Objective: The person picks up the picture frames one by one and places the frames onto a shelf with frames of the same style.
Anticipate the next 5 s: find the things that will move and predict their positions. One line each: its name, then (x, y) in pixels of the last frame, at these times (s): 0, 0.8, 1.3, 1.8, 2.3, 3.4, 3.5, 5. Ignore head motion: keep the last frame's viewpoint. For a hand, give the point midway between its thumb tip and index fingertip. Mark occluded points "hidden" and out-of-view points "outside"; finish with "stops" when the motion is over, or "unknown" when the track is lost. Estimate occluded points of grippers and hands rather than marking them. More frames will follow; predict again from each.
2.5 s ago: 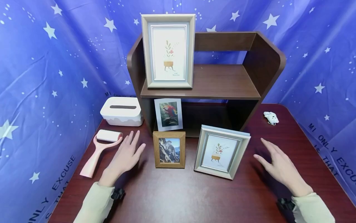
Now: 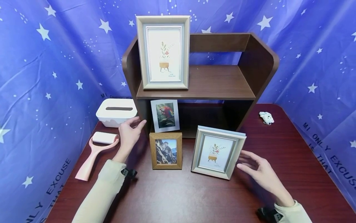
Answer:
large silver-beige frame with plant illustration: (217, 152) (217, 152) (217, 152) (217, 152) (220, 151) (239, 133) (240, 131) (236, 53)
right hand: (242, 159) (239, 159) (238, 159) (238, 159) (240, 158) (266, 140) (267, 137) (265, 59)

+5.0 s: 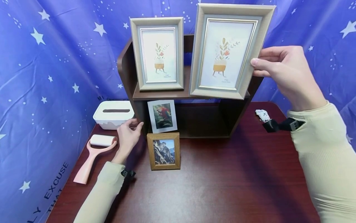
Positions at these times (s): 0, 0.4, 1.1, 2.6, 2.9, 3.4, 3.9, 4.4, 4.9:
large silver-beige frame with plant illustration: (229, 53) (224, 49) (217, 52) stops
right hand: (257, 58) (249, 53) (241, 54) (240, 53) (240, 53) (243, 51) (243, 75) (236, 109) (241, 121)

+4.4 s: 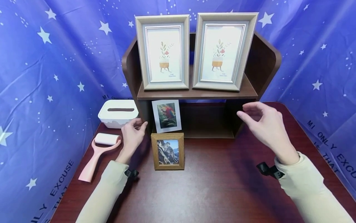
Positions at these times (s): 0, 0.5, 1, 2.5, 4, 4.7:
left hand: (147, 121) (147, 121) (147, 121) (147, 121) (156, 150) (158, 155)
right hand: (243, 110) (248, 122) (251, 124) (250, 119) stops

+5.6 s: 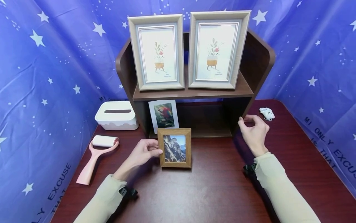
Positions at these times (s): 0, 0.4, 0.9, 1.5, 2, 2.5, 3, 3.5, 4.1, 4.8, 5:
small wooden frame with mountain photo: (175, 148) (186, 139) (196, 127) (203, 119) (203, 117) stops
left hand: (165, 150) (176, 139) (185, 126) (195, 120) (195, 117) (197, 116) (197, 117) (197, 115) stops

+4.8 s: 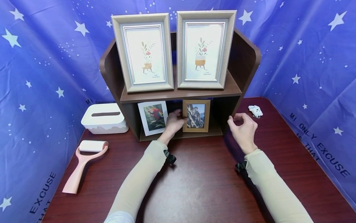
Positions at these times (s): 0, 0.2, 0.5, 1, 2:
left hand: (188, 114) (187, 114) (187, 114) (185, 119) (161, 142)

